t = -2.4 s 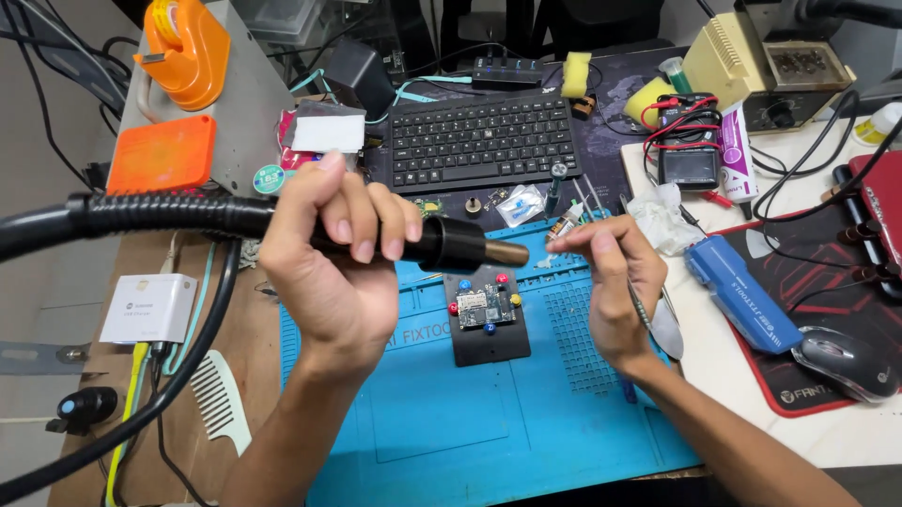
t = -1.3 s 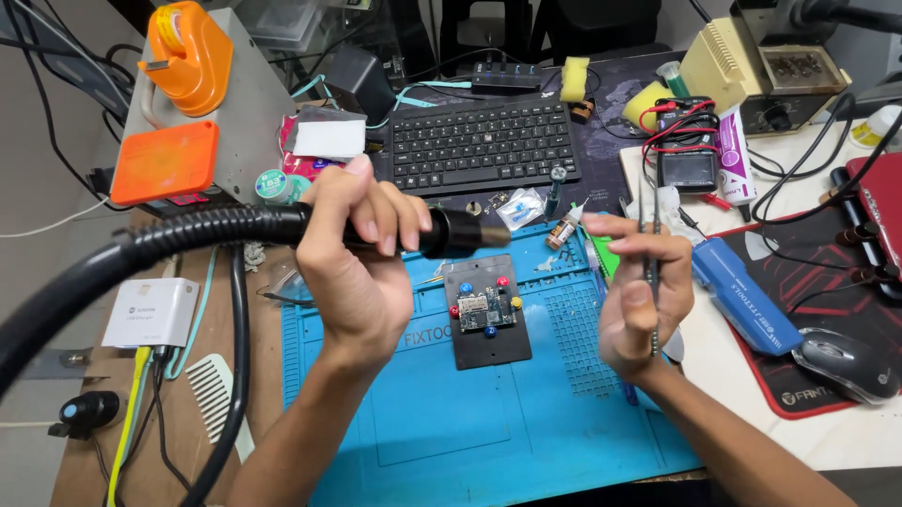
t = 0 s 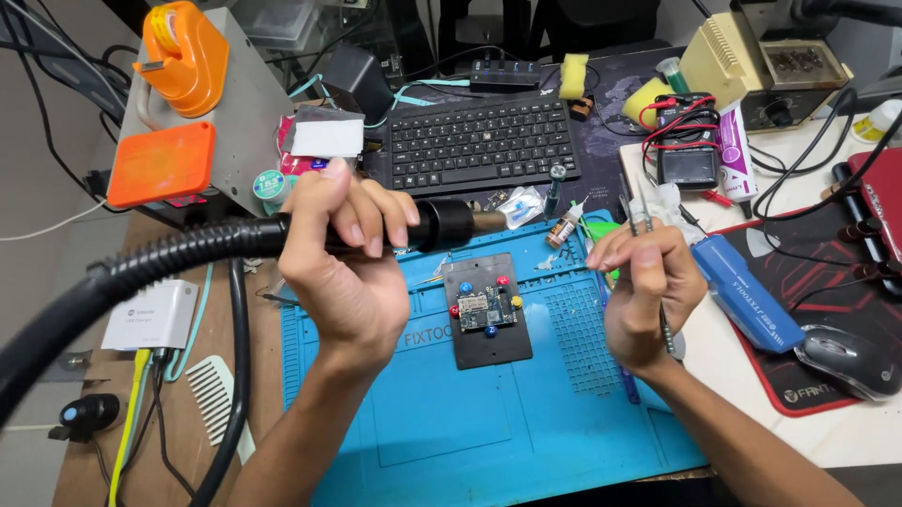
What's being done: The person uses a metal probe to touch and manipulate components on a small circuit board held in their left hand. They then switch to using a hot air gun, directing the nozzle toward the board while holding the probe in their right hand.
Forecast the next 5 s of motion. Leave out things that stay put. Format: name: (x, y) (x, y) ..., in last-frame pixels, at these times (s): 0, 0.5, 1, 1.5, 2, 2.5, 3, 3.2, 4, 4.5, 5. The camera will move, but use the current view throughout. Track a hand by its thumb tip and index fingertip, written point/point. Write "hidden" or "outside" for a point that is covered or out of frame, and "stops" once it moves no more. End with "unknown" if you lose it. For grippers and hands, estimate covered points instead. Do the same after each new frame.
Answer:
black hot air gun with hose: (427, 225) (421, 212) (449, 253) (452, 259) (409, 208) (431, 251) (423, 247) (424, 244) (420, 239) (442, 263) (424, 234)
metal tweezers (probe): (650, 261) (616, 261) (627, 244) (628, 248) (616, 274) (615, 252) (644, 255) (621, 255) (620, 260) (642, 252) (657, 254)
left hand: (343, 173)/(346, 248) (318, 176)/(334, 244) (365, 188)/(357, 263) (382, 185)/(368, 257) (304, 171)/(320, 240) (334, 171)/(320, 246) (339, 165)/(330, 239) (329, 170)/(322, 241) (307, 184)/(315, 259) (348, 185)/(338, 262) (337, 175)/(338, 248)
right hand: (641, 248)/(618, 267) (593, 236)/(580, 268) (603, 219)/(582, 234) (605, 232)/(588, 234) (595, 244)/(582, 278) (586, 228)/(574, 242) (616, 239)/(602, 238) (597, 233)/(577, 250) (593, 228)/(578, 256) (621, 220)/(600, 236) (638, 234)/(622, 241)

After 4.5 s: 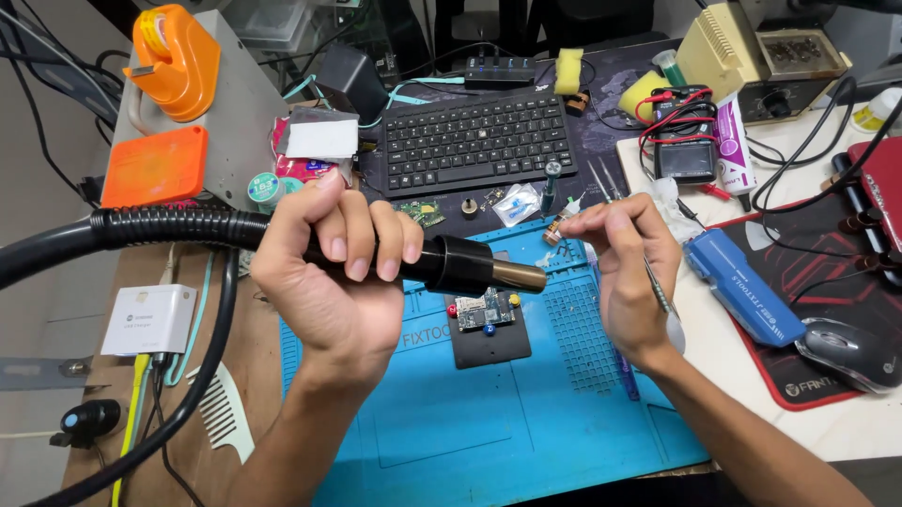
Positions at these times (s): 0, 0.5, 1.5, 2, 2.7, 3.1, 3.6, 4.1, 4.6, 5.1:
black hot air gun with hose: (431, 262) (412, 233) (432, 253) (424, 248) (425, 247) (389, 211) (436, 269) (390, 209) (394, 220) (407, 219)
metal tweezers (probe): (636, 246) (651, 249) (628, 250) (632, 239) (625, 249) (601, 277) (628, 216) (617, 203) (614, 244) (628, 256)
left hand: (334, 185)/(327, 263) (323, 175)/(326, 248) (345, 178)/(336, 253) (347, 170)/(340, 244) (356, 171)/(348, 239) (276, 170)/(294, 243) (363, 178)/(346, 254) (293, 171)/(307, 242) (275, 175)/(292, 250) (320, 171)/(328, 241)
right hand: (614, 214)/(593, 232) (631, 229)/(615, 236) (597, 212)/(584, 229) (608, 216)/(584, 225) (595, 244)/(576, 235) (569, 245)/(561, 291) (628, 229)/(604, 200) (623, 232)/(594, 202) (594, 213)/(575, 243) (610, 237)/(593, 264)

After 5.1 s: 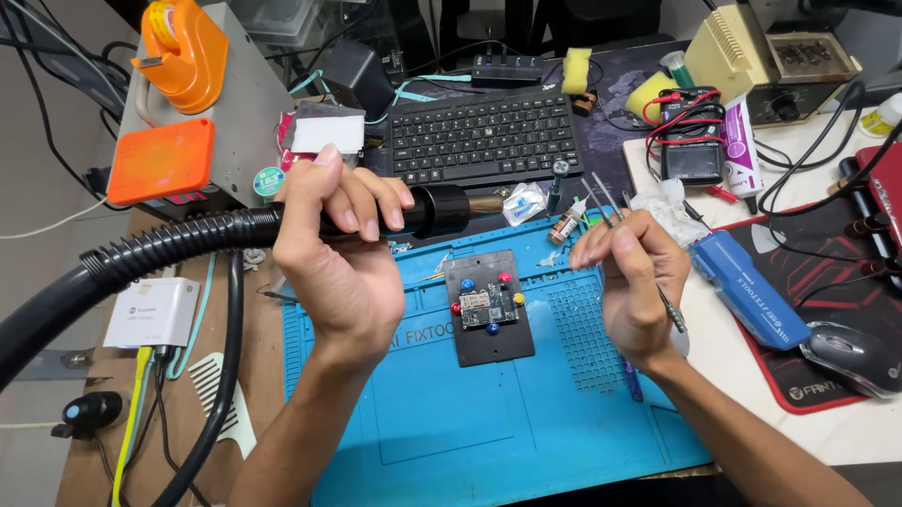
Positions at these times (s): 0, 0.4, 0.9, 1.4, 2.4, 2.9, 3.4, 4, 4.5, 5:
black hot air gun with hose: (420, 211) (433, 220) (440, 260) (416, 211) (428, 212) (437, 227) (447, 250) (417, 206) (457, 269) (431, 220)
metal tweezers (probe): (637, 253) (651, 230) (644, 244) (627, 264) (636, 258) (616, 237) (641, 240) (611, 260) (628, 243) (621, 269)
left hand: (334, 161)/(341, 231) (355, 164)/(354, 239) (339, 179)/(336, 261) (323, 163)/(335, 242) (358, 155)/(358, 232) (347, 166)/(349, 245) (396, 168)/(381, 243) (336, 166)/(346, 241) (375, 188)/(364, 266) (358, 167)/(359, 239)
right hand: (619, 235)/(601, 261) (630, 230)/(609, 203) (623, 212)/(596, 212) (612, 242)/(590, 273) (613, 249)/(598, 260) (586, 219)/(576, 229) (614, 226)/(603, 226) (586, 227)/(573, 263) (602, 212)/(586, 231) (604, 242)/(581, 272)

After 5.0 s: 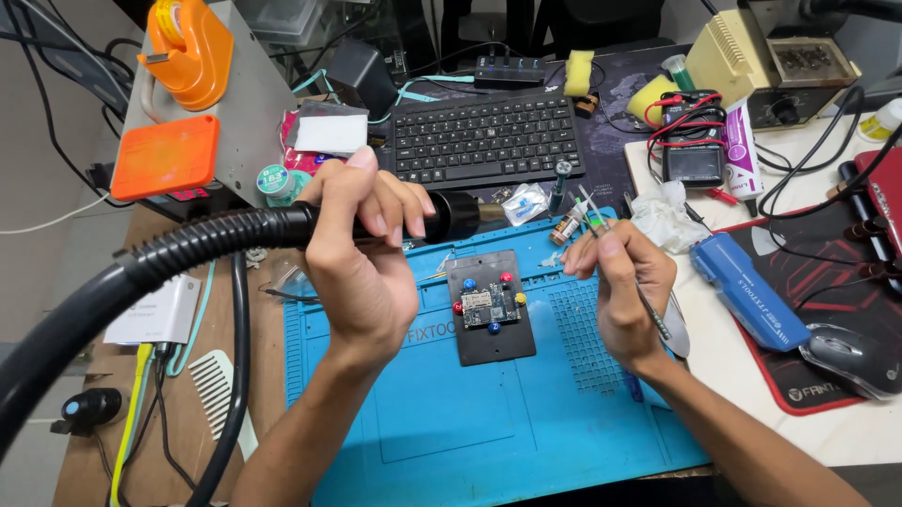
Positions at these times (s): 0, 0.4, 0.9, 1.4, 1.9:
black hot air gun with hose: (438, 215) (453, 246) (433, 222) (434, 212) (452, 255)
metal tweezers (probe): (624, 268) (615, 240) (639, 259) (611, 255) (652, 251)
left hand: (367, 162)/(367, 234) (362, 183)/(358, 259) (362, 155)/(360, 228) (339, 159)/(346, 237) (421, 195)/(412, 222)
right hand: (608, 240)/(584, 271) (584, 222)/(575, 240) (620, 246)/(605, 254) (594, 218)/(573, 257) (649, 215)/(614, 217)

